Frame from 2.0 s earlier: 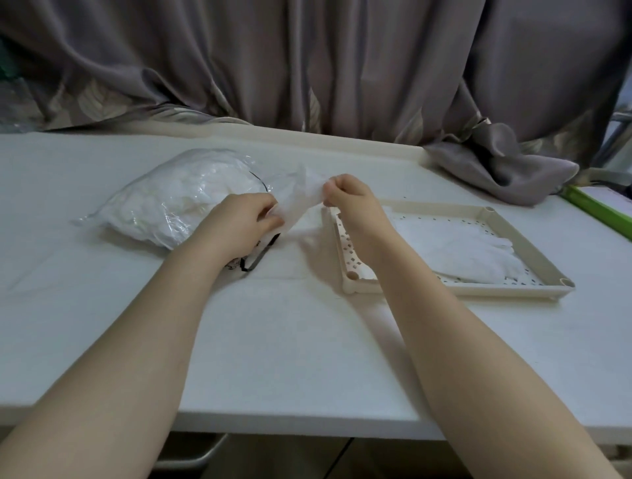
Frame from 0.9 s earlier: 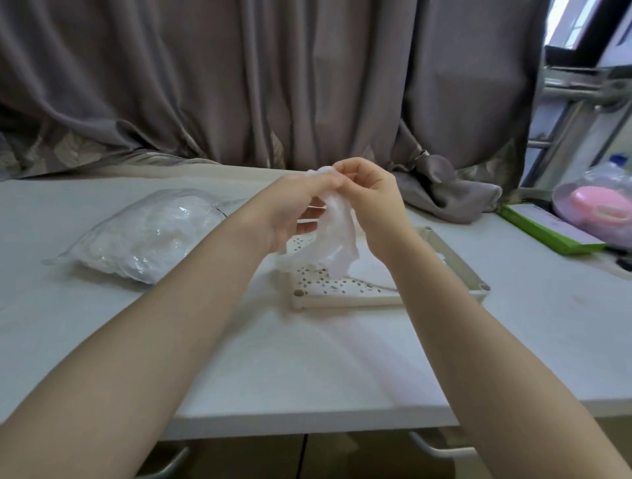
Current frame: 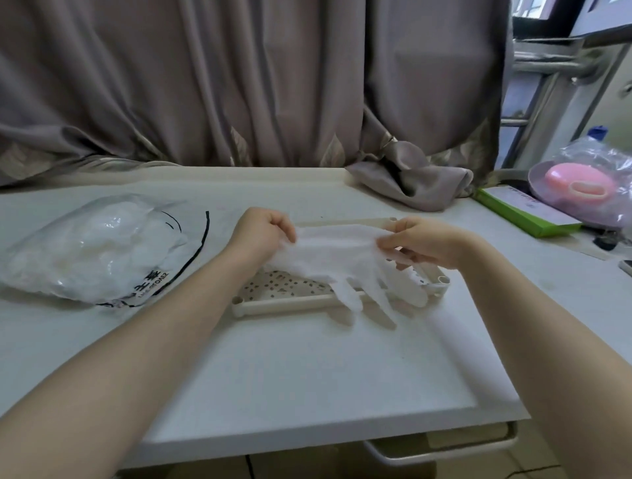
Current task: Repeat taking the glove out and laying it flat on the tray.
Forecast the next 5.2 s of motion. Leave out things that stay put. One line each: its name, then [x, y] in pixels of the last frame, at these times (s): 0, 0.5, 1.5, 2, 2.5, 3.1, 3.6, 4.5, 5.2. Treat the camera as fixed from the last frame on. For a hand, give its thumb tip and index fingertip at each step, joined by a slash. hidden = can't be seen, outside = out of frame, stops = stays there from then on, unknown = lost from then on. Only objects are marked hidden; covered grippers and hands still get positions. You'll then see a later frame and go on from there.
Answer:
translucent white disposable glove: [341, 257] [338, 252] [295, 260] [210, 264] [210, 264] [210, 264] [210, 264] [210, 264] hidden
translucent white disposable glove: hidden hidden hidden hidden [155, 246] [184, 233] [251, 229] [337, 215] [312, 257]
left hand: [266, 235]/[295, 236] [290, 246]/[285, 223] [295, 273]/[272, 231] [162, 252]/[164, 225] [173, 259]/[176, 235] [187, 257]/[181, 218] [228, 205]/[230, 209] [310, 190]/[308, 195] [261, 234]/[285, 234]
right hand: [377, 241]/[380, 260] [375, 232]/[377, 230] [330, 276]/[349, 232] [202, 244]/[193, 246] [197, 241]/[198, 245] [250, 166]/[246, 168] [344, 191]/[344, 195] [365, 198]/[369, 216] [349, 257]/[347, 255]

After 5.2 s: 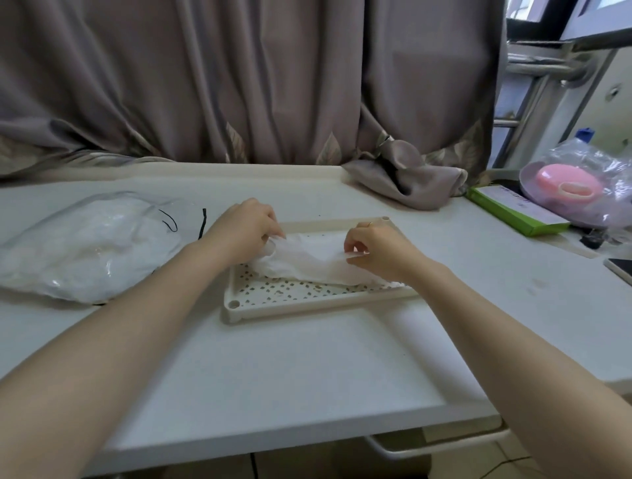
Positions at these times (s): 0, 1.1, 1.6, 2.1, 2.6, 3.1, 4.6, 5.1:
translucent white disposable glove: [316, 257] [283, 261] [283, 261] [283, 261] [283, 261] [283, 261] [283, 261] hidden
translucent white disposable glove: hidden hidden hidden hidden [201, 243] [252, 261] [325, 239] [336, 255]
left hand: [262, 233]/[285, 233] [285, 246]/[284, 227] [129, 243]/[139, 206] [163, 251]/[174, 237] [147, 241]/[163, 227] [172, 225]/[176, 213] [290, 164]/[302, 187] [288, 220]/[280, 232]
right hand: [349, 256]/[347, 254] [316, 264]/[340, 213] [192, 251]/[185, 247] [177, 245]/[181, 252] [243, 200]/[242, 205] [238, 238]/[248, 246] [371, 231]/[378, 236] [370, 224]/[375, 231]

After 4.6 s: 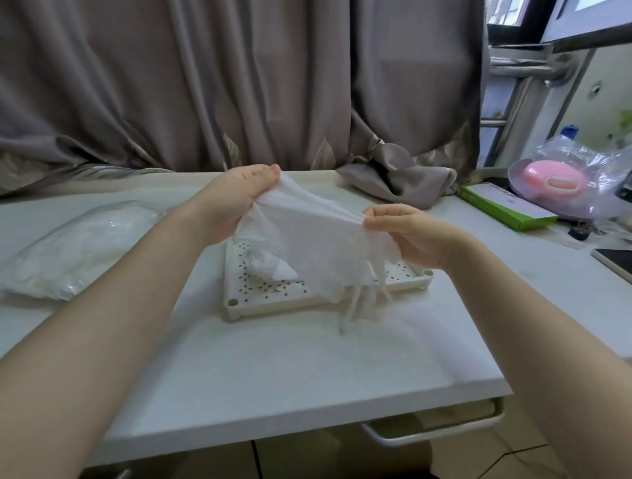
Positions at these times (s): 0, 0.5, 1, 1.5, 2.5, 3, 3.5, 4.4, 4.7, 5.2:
translucent white disposable glove: [316, 237] [330, 253] [317, 259] [332, 259] [338, 255] stops
translucent white disposable glove: hidden hidden hidden hidden hidden hidden hidden [156, 223] [170, 217] [273, 238]
left hand: [281, 168]/[293, 189] [283, 222]/[276, 233] [278, 217]/[277, 195] [303, 263]/[283, 237] [180, 222]/[181, 213] [145, 245]/[147, 207] [134, 243]/[152, 212] [111, 202]/[119, 212] [127, 203]/[131, 197] [250, 212]/[268, 225]
right hand: [359, 228]/[367, 233] [361, 223]/[367, 230] [332, 244]/[332, 230] [360, 244]/[381, 259] [217, 230]/[220, 226] [178, 268]/[177, 267] [165, 263]/[167, 265] [208, 208]/[205, 209] [192, 215]/[199, 223] [280, 212]/[265, 212]

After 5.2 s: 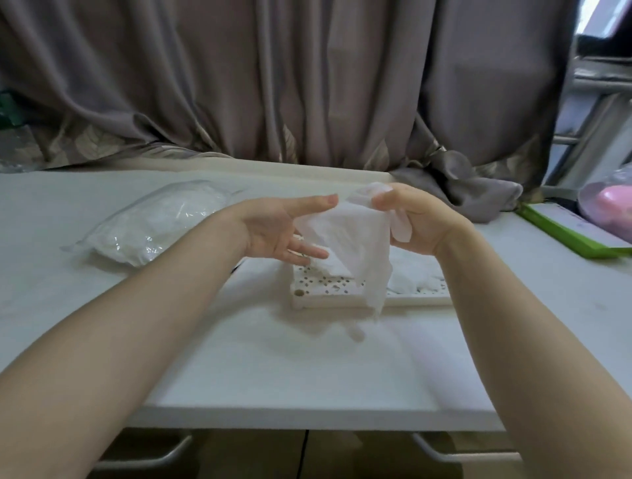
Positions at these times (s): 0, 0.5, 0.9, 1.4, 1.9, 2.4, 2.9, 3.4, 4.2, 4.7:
translucent white disposable glove: [357, 235] [409, 246] [416, 186] [383, 257] [396, 260] [384, 257] [386, 260] [375, 258] stops
left hand: [345, 207]/[340, 221] [372, 213]/[381, 209] [366, 164]/[374, 156] [332, 242]/[345, 247] [365, 256]/[352, 260] [363, 260]/[336, 250] [368, 274]/[358, 239] [364, 275]/[333, 234] [209, 215]/[233, 214] [244, 226]/[245, 228]
right hand: [370, 210]/[350, 208] [420, 225]/[412, 238] [451, 166]/[440, 165] [423, 244]/[410, 244] [450, 257]/[420, 238] [400, 248]/[398, 250] [405, 235]/[402, 235] [378, 282]/[410, 243] [221, 251]/[233, 252] [243, 241]/[244, 252]

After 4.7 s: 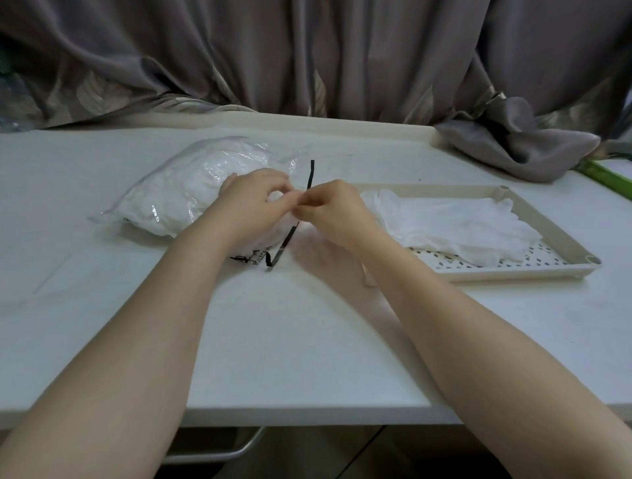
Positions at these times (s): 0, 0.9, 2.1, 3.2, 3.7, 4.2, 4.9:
translucent white disposable glove: [288, 209] [309, 202] [438, 174] [521, 158] [460, 227] [464, 228] [456, 227]
left hand: [299, 189]/[297, 193] [305, 206]/[292, 197] [412, 150]/[383, 165] [458, 97]/[456, 123] [402, 201]/[414, 201] [448, 209]/[385, 225] [435, 219]/[399, 187]
right hand: [297, 208]/[299, 220] [331, 176]/[334, 184] [498, 121]/[524, 148] [535, 123]/[526, 134] [484, 224]/[489, 219] [467, 228]/[483, 211] [460, 236]/[480, 204]

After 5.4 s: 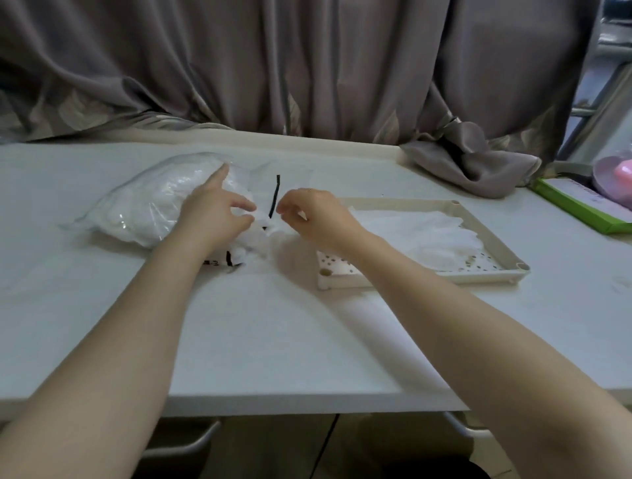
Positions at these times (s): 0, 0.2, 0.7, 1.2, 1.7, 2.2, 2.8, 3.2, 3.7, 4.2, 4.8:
translucent white disposable glove: hidden [256, 234] [271, 230] [323, 206] [374, 223] [391, 214] [422, 193] [382, 238] [382, 237] [383, 237] [410, 235]
left hand: [250, 214]/[255, 199] [254, 232]/[244, 188] [250, 242]/[256, 220] [280, 204]/[288, 174] [376, 194]/[370, 200] [388, 144]/[399, 184] [403, 174]/[395, 172] [354, 211]/[365, 211] [389, 226]/[355, 245] [377, 244]/[340, 215] [247, 206]/[258, 197]
right hand: [287, 211]/[280, 210] [256, 223]/[265, 226] [270, 211]/[276, 215] [352, 160]/[343, 169] [388, 163]/[396, 188] [488, 202]/[445, 199] [469, 159]/[474, 166] [435, 241]/[437, 236] [412, 236]/[428, 243] [415, 268]/[437, 221] [300, 217]/[294, 212]

